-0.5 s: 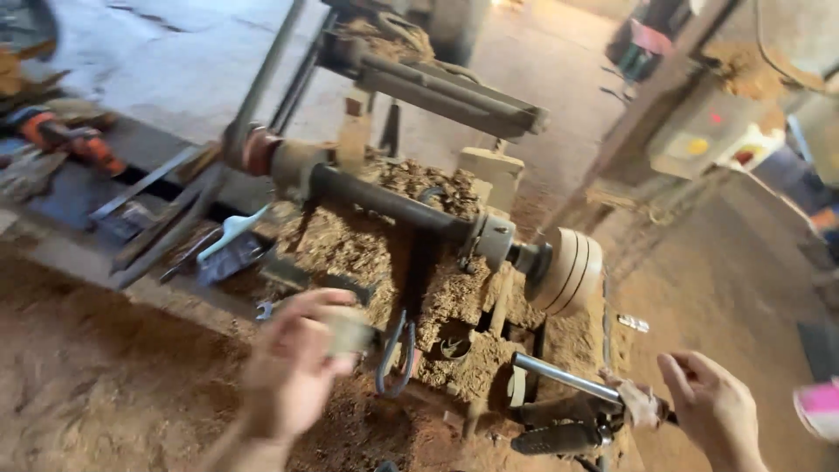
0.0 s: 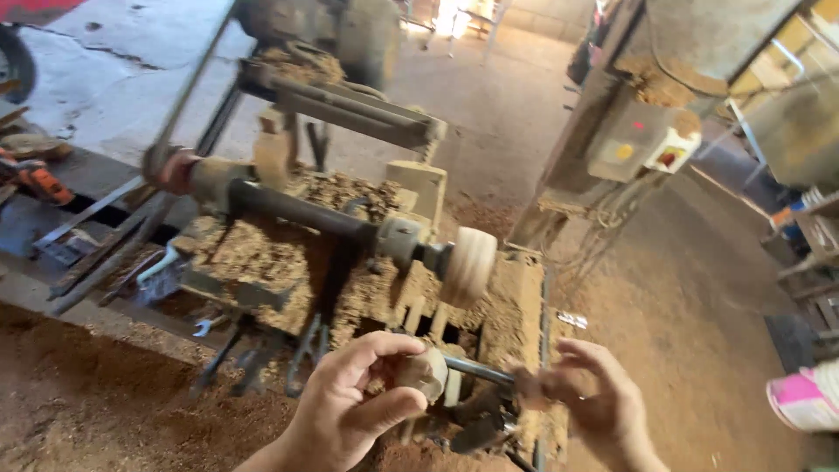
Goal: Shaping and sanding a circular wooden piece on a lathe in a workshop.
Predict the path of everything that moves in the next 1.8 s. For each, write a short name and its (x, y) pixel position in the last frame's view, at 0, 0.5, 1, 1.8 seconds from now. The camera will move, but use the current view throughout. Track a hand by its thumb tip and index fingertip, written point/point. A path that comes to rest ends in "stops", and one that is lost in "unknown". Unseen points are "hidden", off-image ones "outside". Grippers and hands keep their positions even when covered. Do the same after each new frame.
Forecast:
small sanding block: (422, 374) (507, 376) (476, 322) (473, 299)
left hand: (416, 395)/(423, 349) (525, 405)/(516, 377) (474, 340)/(467, 309) (467, 315)/(469, 282)
right hand: (550, 378)/(560, 347) (505, 404)/(515, 368) (485, 356)/(494, 318) (483, 336)/(485, 288)

